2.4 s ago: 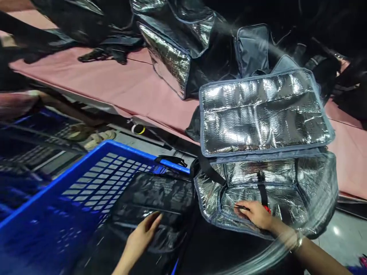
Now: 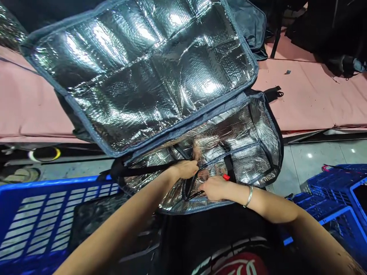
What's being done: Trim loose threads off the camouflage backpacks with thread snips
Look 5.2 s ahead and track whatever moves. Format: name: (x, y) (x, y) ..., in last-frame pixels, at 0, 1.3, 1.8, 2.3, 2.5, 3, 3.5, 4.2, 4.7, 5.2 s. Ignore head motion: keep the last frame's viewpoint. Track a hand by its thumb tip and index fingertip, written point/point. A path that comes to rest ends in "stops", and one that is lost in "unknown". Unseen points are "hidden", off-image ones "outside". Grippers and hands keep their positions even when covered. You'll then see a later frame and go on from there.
open foil-lined camouflage backpack: (178, 130) (197, 126) (200, 124) (177, 128) (179, 128) (182, 130) (179, 130) (180, 129) (178, 130) (186, 127)
thread snips with red handle: (212, 186) (212, 187) (245, 184) (289, 160) (289, 160) (291, 161) (258, 176) (233, 160) (235, 163) (232, 171)
right hand: (209, 193)/(204, 194) (211, 193)/(206, 192) (244, 192)/(224, 186) (278, 158)/(286, 157) (280, 155)/(286, 159) (280, 154)/(286, 157) (248, 169)/(247, 167) (220, 159)/(222, 161) (223, 160)/(223, 162) (223, 167)/(220, 169)

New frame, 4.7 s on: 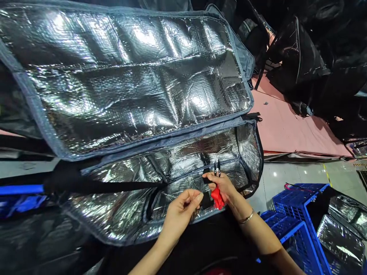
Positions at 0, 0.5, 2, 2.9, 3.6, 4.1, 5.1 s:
open foil-lined camouflage backpack: (163, 139) (172, 137) (174, 162) (168, 161) (168, 160) (169, 161) (169, 152)
thread snips with red handle: (217, 179) (214, 188) (231, 172) (223, 164) (212, 172) (210, 172) (213, 139)
left hand: (204, 195)/(201, 200) (203, 191)/(199, 198) (196, 172)/(201, 175) (185, 168)/(194, 171) (184, 168)/(193, 172) (183, 168)/(193, 171) (120, 178)/(149, 174)
right hand: (207, 175)/(205, 177) (205, 183)/(200, 185) (221, 163)/(221, 166) (222, 169)/(222, 163) (211, 178)/(210, 170) (210, 178)/(207, 170) (219, 143)/(210, 140)

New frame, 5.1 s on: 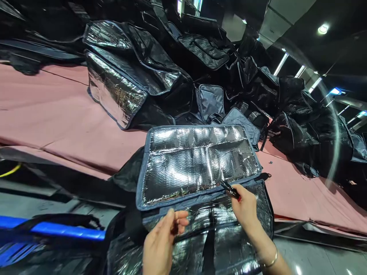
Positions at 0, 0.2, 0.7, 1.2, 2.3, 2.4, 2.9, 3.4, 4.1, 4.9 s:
open foil-lined camouflage backpack: (201, 199) (200, 196) (198, 193) stops
thread snips with red handle: (231, 191) (233, 183) (233, 183) (233, 179) (231, 180) (230, 181) (233, 181) (232, 178) (237, 178) (234, 178)
left hand: (176, 213)/(185, 216) (204, 212)/(208, 201) (207, 186)/(206, 195) (206, 186)/(206, 195) (207, 187)/(206, 193) (207, 186)/(206, 193) (208, 187)/(208, 193) (217, 190)/(219, 187) (215, 196)/(217, 195) (212, 197)/(215, 196)
right hand: (235, 194)/(229, 191) (230, 185)/(230, 187) (233, 185)/(231, 179) (232, 183)/(226, 182) (232, 179)/(227, 179) (231, 179)/(226, 180) (233, 185)/(229, 179) (230, 181)/(231, 181) (236, 178)/(233, 180) (231, 178)/(231, 182)

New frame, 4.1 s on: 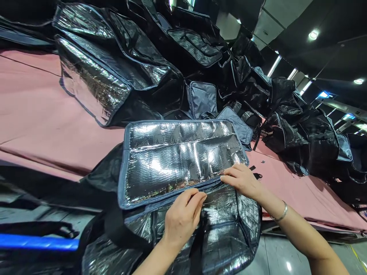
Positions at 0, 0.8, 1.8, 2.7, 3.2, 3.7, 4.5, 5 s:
open foil-lined camouflage backpack: (185, 192) (184, 192) (185, 192) (188, 195) (193, 204) (206, 211) (211, 181) (210, 172)
thread snips with red handle: (227, 179) (223, 179) (219, 180) (224, 190) (230, 203) (255, 217) (233, 182) (233, 169)
left hand: (202, 198)/(204, 197) (199, 199)/(202, 198) (190, 202)/(192, 197) (142, 218)/(146, 208) outside/(83, 256) (161, 241)/(162, 224) (210, 184)/(211, 185) (210, 189)/(210, 193)
right hand: (225, 178)/(222, 181) (220, 178)/(220, 182) (217, 182)/(214, 180) (228, 183)/(224, 185) (231, 191)/(230, 197) (256, 208)/(252, 214) (238, 181)/(232, 177) (240, 172)/(231, 168)

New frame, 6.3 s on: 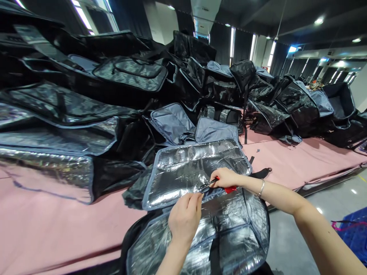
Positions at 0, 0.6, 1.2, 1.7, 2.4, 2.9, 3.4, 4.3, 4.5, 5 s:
left hand: (201, 196)/(200, 197) (198, 197)/(198, 194) (203, 200)/(203, 201) (202, 199)/(203, 202) (202, 185)/(202, 191) stops
right hand: (212, 188)/(211, 186) (210, 188)/(211, 185) (217, 179)/(217, 177) (215, 184)/(215, 185) (223, 181)/(219, 180) (220, 182)/(219, 184) (218, 181)/(217, 178) (220, 187)/(220, 188) (221, 189)/(220, 190) (218, 179)/(214, 178)

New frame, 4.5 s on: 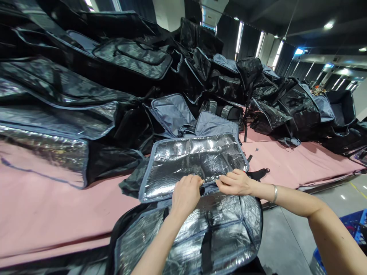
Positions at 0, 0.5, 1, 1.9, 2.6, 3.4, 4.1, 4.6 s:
thread snips with red handle: (218, 183) (213, 177) (210, 176) (223, 179) (229, 179) (234, 181) (226, 189) (229, 192)
left hand: (200, 180)/(200, 185) (201, 181)/(199, 186) (200, 181)/(199, 186) (202, 182)/(201, 184) (213, 188)/(212, 191) (205, 194)/(205, 191) (201, 194)/(205, 194) (209, 190)/(210, 196)
right hand: (221, 184)/(220, 185) (217, 175)/(214, 173) (213, 176)/(211, 172) (228, 178)/(222, 178) (229, 178)/(229, 176) (234, 183)/(233, 178) (218, 183)/(224, 192) (218, 185)/(223, 193)

